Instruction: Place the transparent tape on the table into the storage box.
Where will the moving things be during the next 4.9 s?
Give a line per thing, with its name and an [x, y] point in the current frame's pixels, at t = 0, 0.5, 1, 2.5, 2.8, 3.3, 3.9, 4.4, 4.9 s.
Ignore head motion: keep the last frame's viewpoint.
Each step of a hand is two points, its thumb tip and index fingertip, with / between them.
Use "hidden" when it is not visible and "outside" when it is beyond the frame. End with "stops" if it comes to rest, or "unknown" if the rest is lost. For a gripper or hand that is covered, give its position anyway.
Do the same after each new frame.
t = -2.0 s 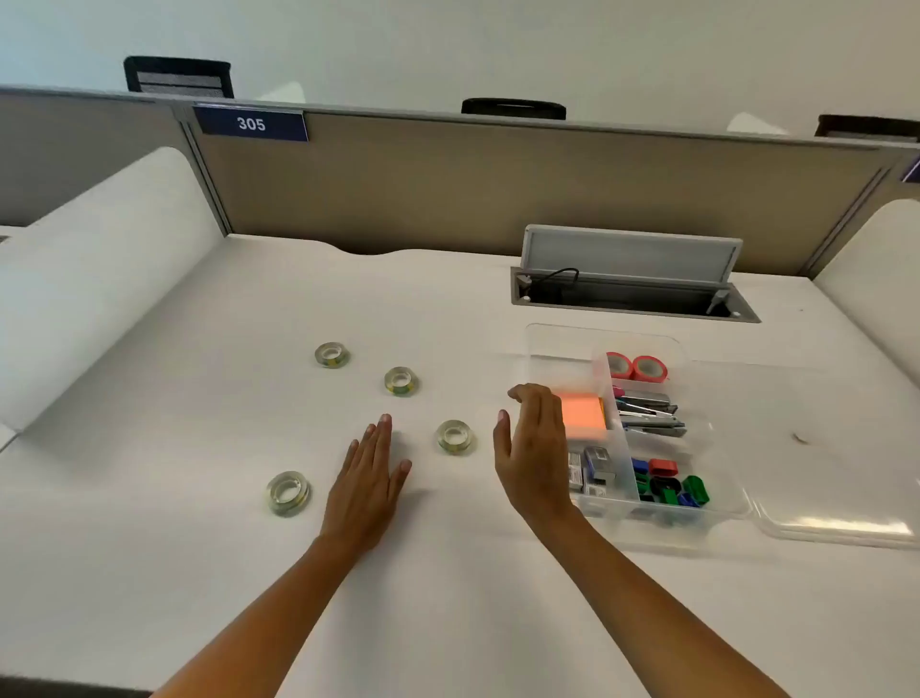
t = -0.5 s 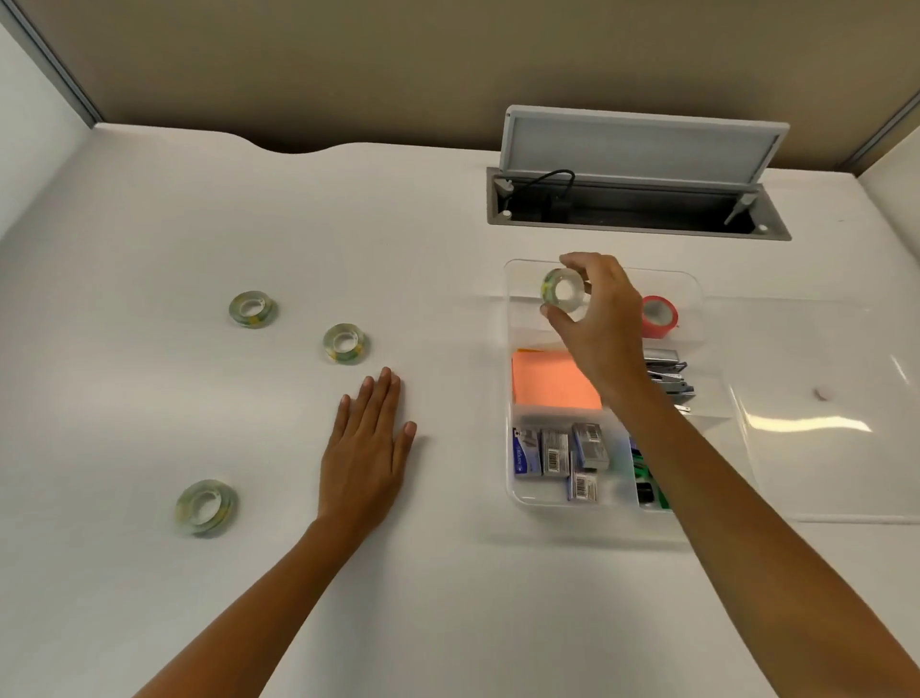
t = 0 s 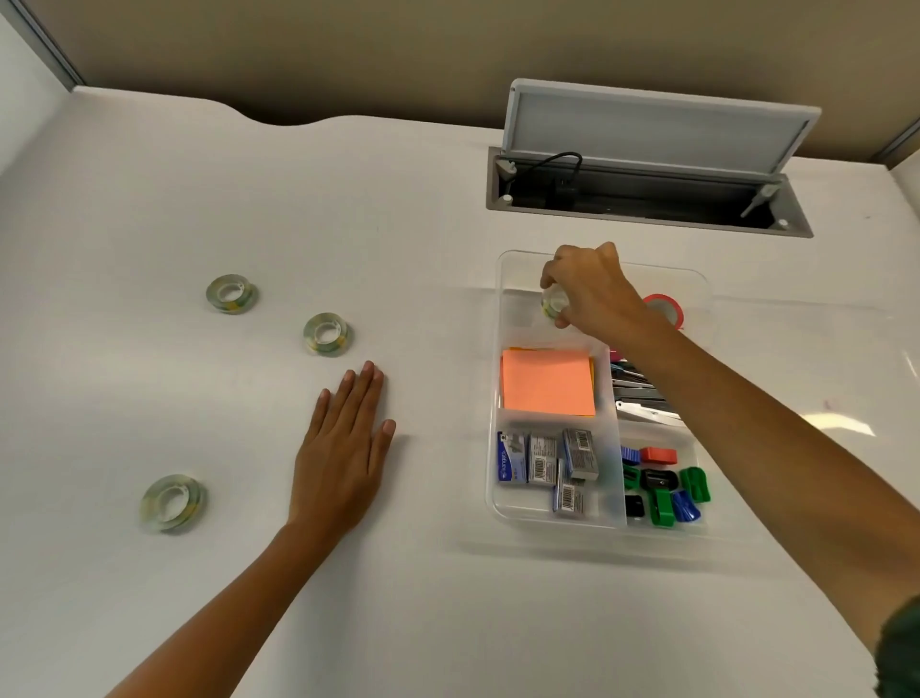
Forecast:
transparent tape roll: [328, 334] [328, 334] [328, 334] [512, 270] [532, 281] [518, 305] stops
left hand: [386, 421]/[372, 372] [384, 420]/[373, 371] [343, 412]/[320, 368] [388, 406]/[369, 351] [394, 407]/[376, 353] [394, 403]/[374, 352] [393, 406]/[374, 355] [198, 445]/[199, 402] [89, 521]/[63, 468]
right hand: [555, 316]/[552, 283] [554, 308]/[557, 286] [396, 346]/[391, 312] [492, 290]/[522, 245] [514, 305]/[532, 262] [524, 310]/[524, 292] [523, 296]/[525, 281] [345, 397]/[346, 370] [168, 536]/[174, 454]

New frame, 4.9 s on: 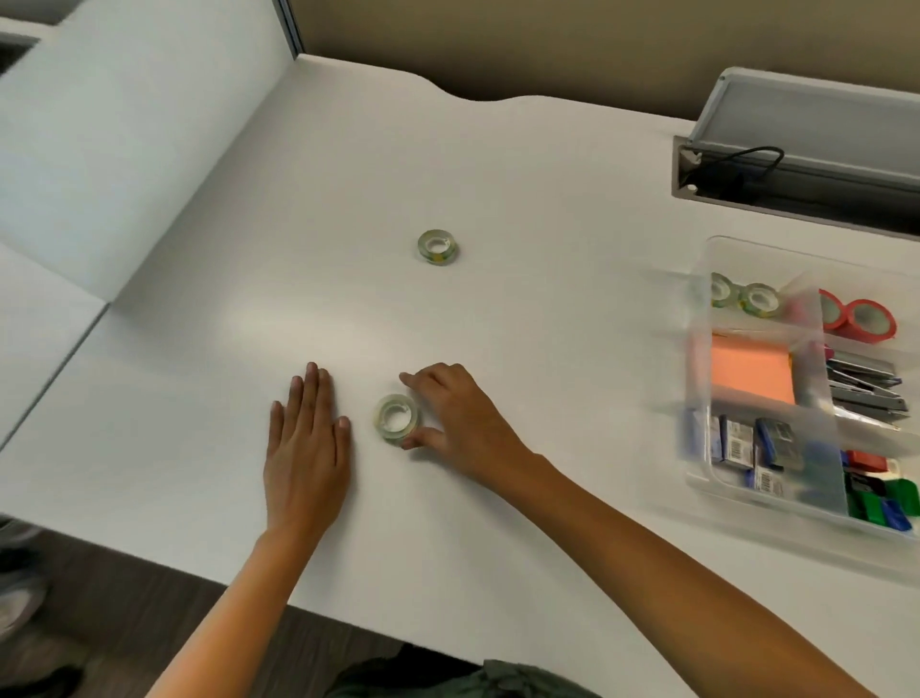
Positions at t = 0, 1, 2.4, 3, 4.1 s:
transparent tape roll: [398, 417] [560, 355] [717, 303] stops
left hand: [337, 420]/[315, 373] [473, 386]/[451, 336] [587, 376]/[565, 324] [585, 372]/[567, 323] [426, 350]/[406, 303]
right hand: [400, 445]/[403, 377] [554, 381]/[565, 326] [728, 309]/[712, 285] [760, 270]/[743, 242] [445, 264]/[407, 224]

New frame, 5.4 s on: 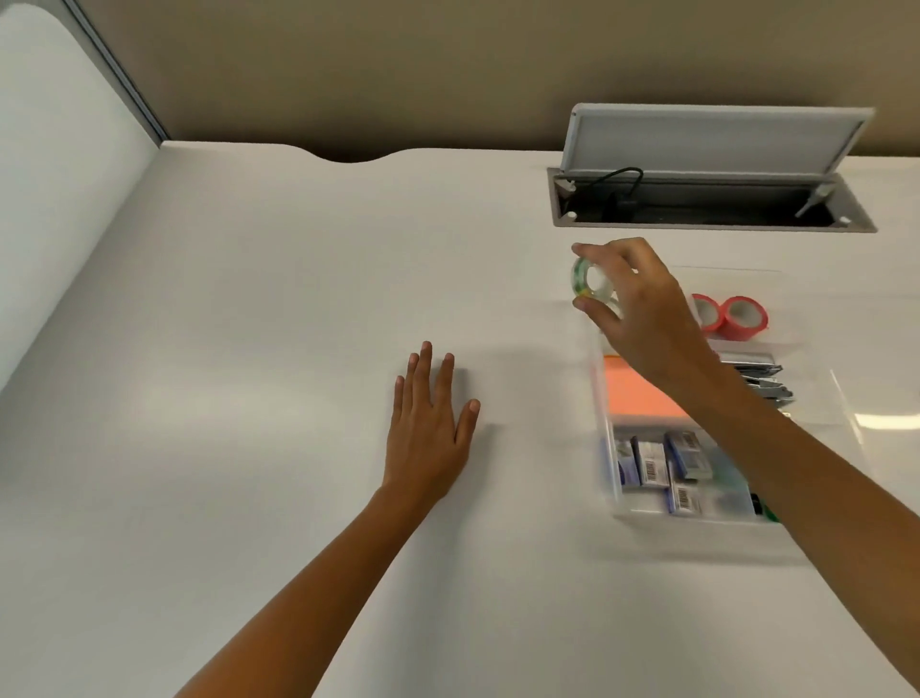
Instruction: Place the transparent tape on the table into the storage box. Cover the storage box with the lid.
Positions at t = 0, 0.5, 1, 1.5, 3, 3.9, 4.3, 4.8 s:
transparent tape roll: [591, 279] [656, 307] [640, 326] [642, 329] hidden hidden hidden hidden
clear plastic box lid: [870, 396] [870, 396] [870, 396] [870, 396] [870, 396] [870, 396] [917, 394] outside
left hand: [475, 399]/[450, 353] [527, 403]/[516, 359] [527, 401]/[516, 360] [526, 400]/[515, 359] [665, 506]/[658, 459] outside outside outside
right hand: [587, 301]/[588, 252] [660, 328]/[648, 287] [666, 327]/[639, 318] [657, 326]/[638, 322] outside outside outside outside

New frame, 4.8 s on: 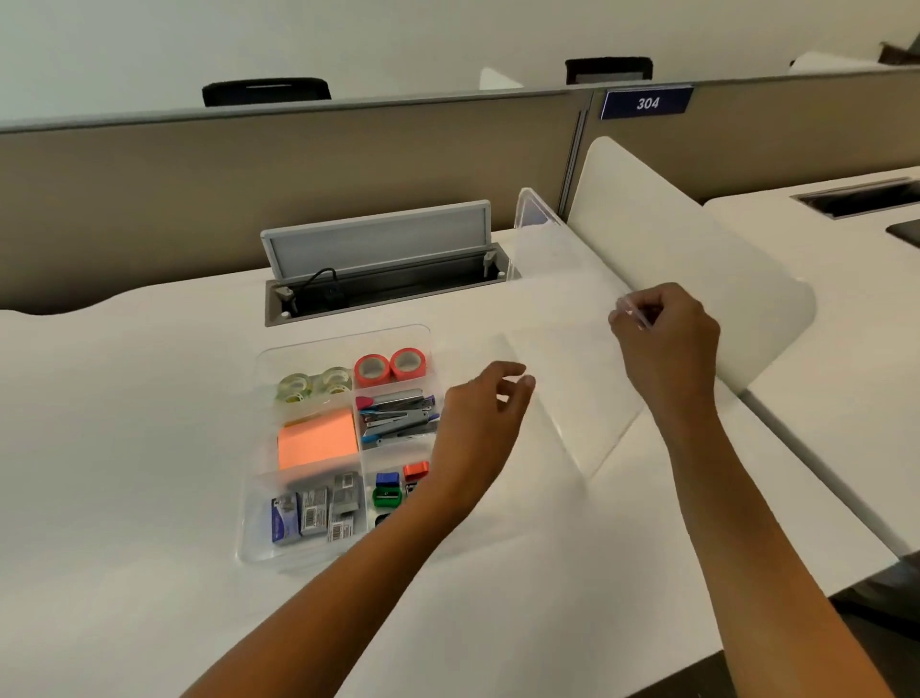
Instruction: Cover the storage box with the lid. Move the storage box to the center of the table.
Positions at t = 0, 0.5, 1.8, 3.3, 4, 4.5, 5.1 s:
clear plastic box lid: [575, 331] [423, 349] [349, 413] [351, 427] [350, 426] [350, 423] [366, 432]
left hand: [527, 370]/[522, 361] [402, 365]/[395, 390] [235, 451]/[248, 461] [244, 540]/[254, 555] [253, 543]/[264, 559] [237, 467]/[246, 483] [260, 353]/[258, 376]
right hand: [617, 309]/[622, 305] [392, 426]/[416, 406] [461, 466]/[471, 456] [469, 504]/[474, 496] [476, 497]/[471, 497] [472, 413]/[473, 407] [406, 322]/[414, 330]

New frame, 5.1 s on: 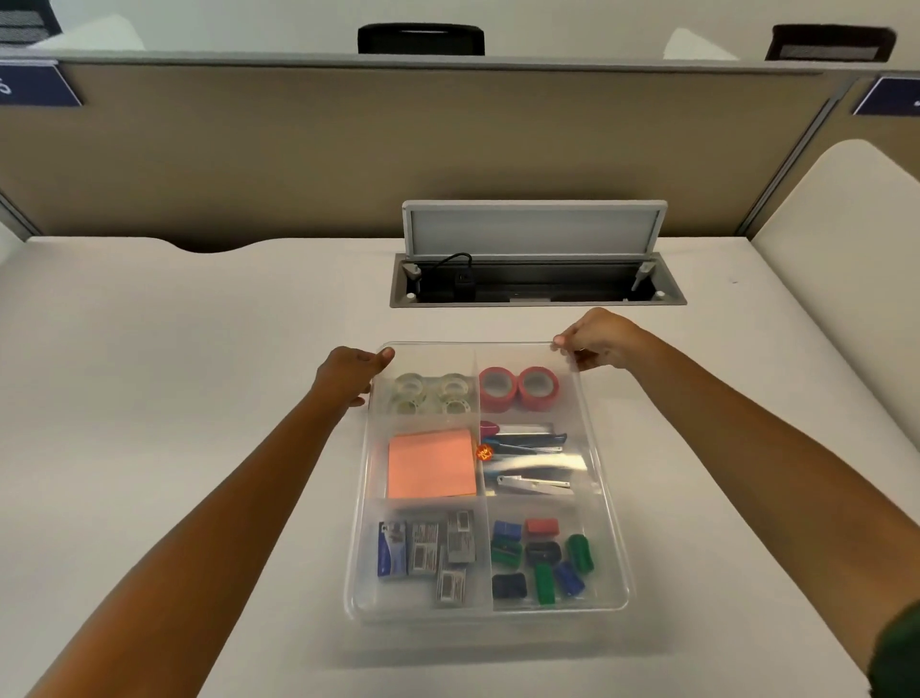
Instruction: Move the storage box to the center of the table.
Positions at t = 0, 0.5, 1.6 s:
left hand: [391, 347]/[381, 369] [398, 338]/[384, 358] [429, 369]/[398, 328]
right hand: [554, 343]/[559, 352] [558, 347]/[555, 356] [517, 353]/[545, 316]

